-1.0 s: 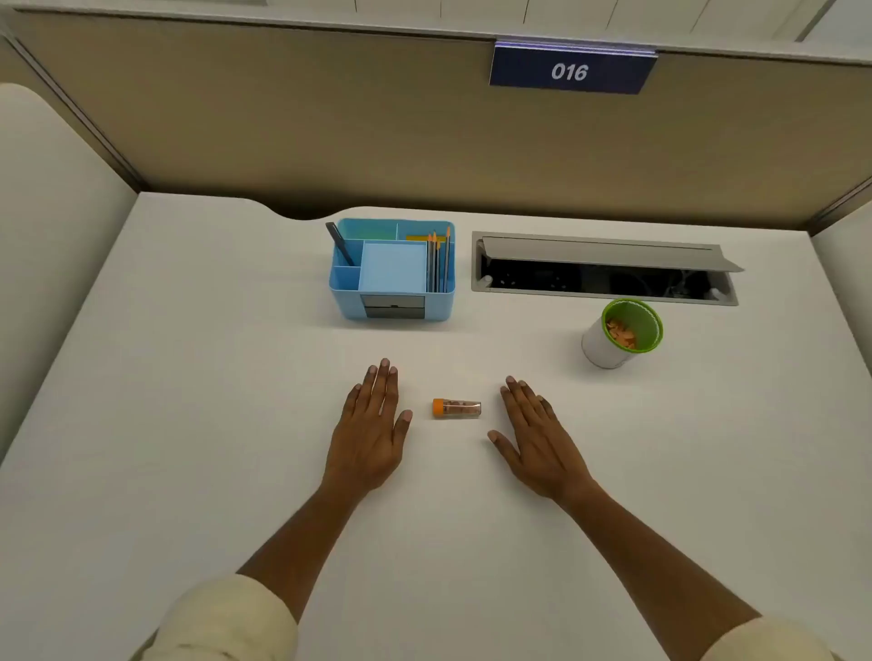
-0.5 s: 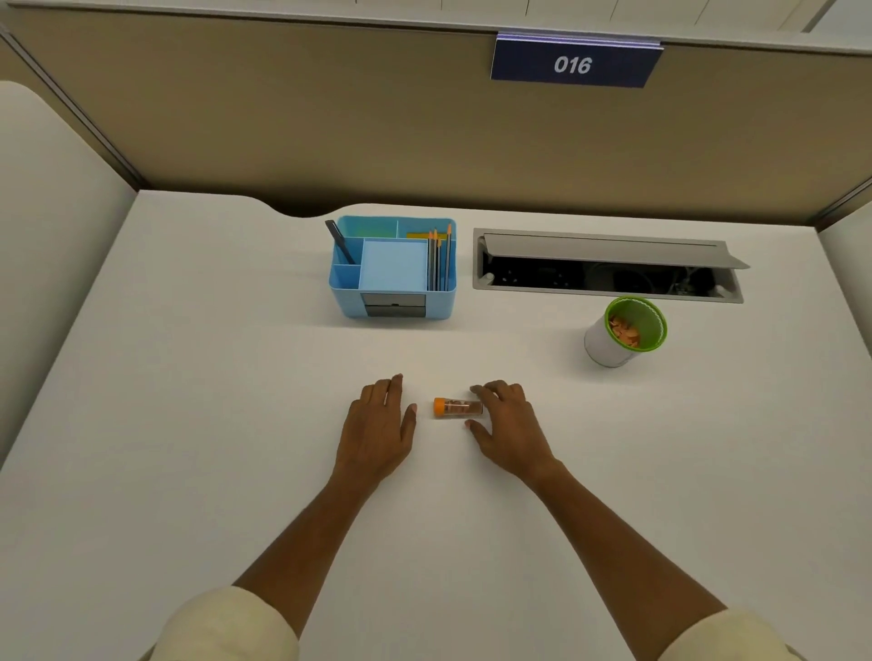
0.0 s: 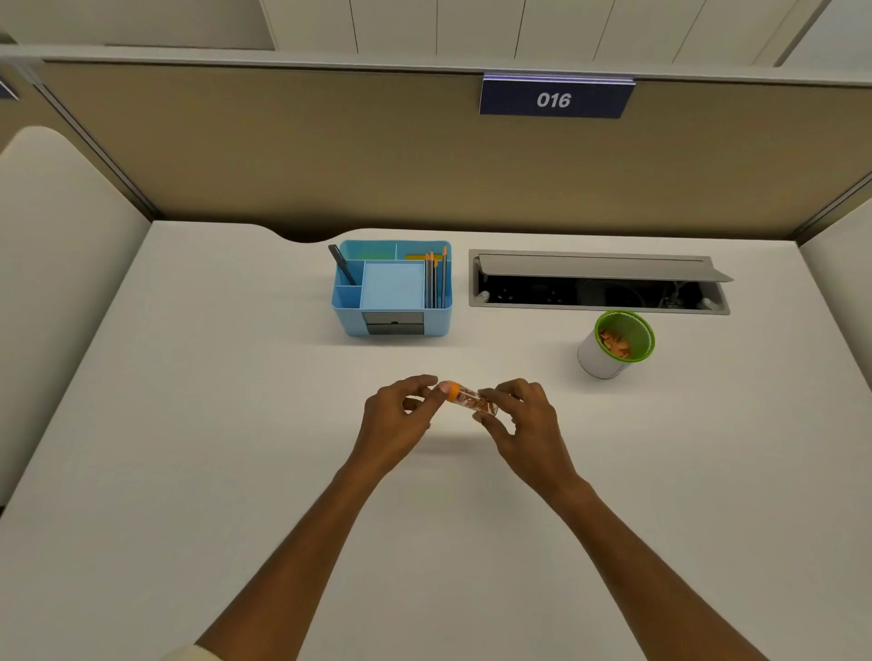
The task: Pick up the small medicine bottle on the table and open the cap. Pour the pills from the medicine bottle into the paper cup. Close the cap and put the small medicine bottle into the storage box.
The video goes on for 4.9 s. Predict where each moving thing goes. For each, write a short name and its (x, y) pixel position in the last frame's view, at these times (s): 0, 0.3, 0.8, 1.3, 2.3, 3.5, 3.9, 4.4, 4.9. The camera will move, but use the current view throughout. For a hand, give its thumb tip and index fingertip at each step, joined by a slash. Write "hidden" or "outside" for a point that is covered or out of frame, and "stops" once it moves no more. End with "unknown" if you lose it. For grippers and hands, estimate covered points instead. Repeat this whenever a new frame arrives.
small clear medicine bottle: (474, 401) (499, 389) (510, 389) (567, 367) (646, 336) (638, 347) (523, 357) (494, 361) (488, 375)
orange bottle cap: (452, 391) (474, 377) (493, 371) (500, 368) (513, 362) (494, 352) (474, 349) (443, 360) (448, 374)
left hand: (442, 382)/(438, 376) (473, 367)/(471, 365) (497, 371)/(501, 367) (506, 370)/(510, 371) (497, 356)/(507, 348) (482, 346)/(488, 340) (463, 341)/(467, 329) (435, 355)/(443, 340) (445, 363)/(452, 356)
right hand: (479, 414)/(481, 393) (494, 407)/(500, 368) (496, 393)/(485, 361) (503, 392)/(499, 355) (655, 340)/(658, 317) (630, 357)/(640, 334) (522, 374)/(526, 340) (492, 374)/(495, 340) (483, 390)/(479, 356)

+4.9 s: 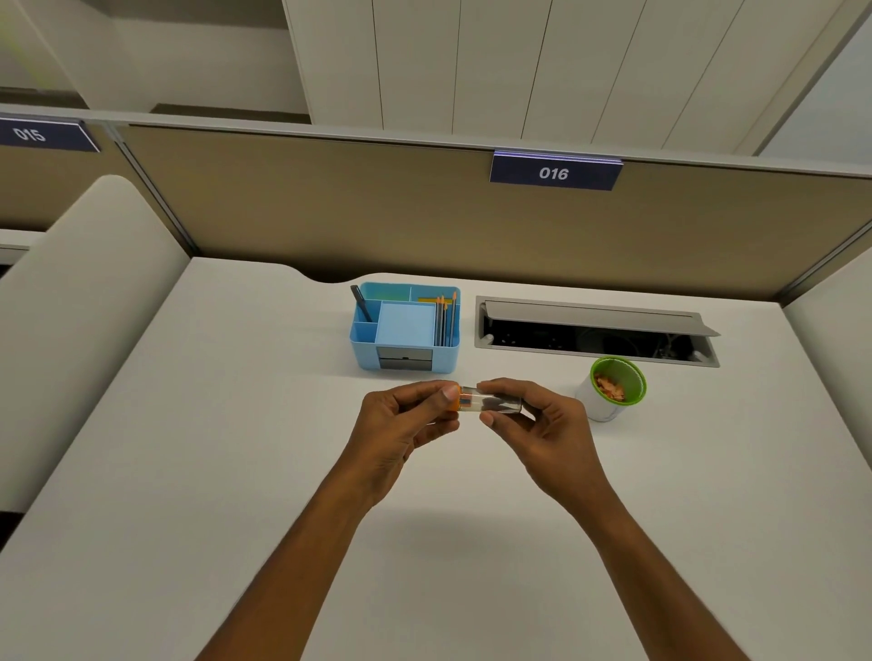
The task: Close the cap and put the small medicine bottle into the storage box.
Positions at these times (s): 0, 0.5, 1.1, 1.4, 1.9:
small clear medicine bottle: (490, 402) (494, 411) (484, 386) (464, 354) (423, 317)
orange bottle cap: (455, 398) (459, 408) (443, 368) (437, 352) (402, 316)
left hand: (453, 388)/(459, 384) (460, 389)/(470, 399) (457, 380)/(461, 374) (424, 353)/(422, 344) (395, 416)/(374, 388)
right hand: (485, 416)/(483, 385) (486, 423)/(483, 390) (490, 404)/(489, 367) (477, 365)/(476, 342) (434, 321)/(441, 306)

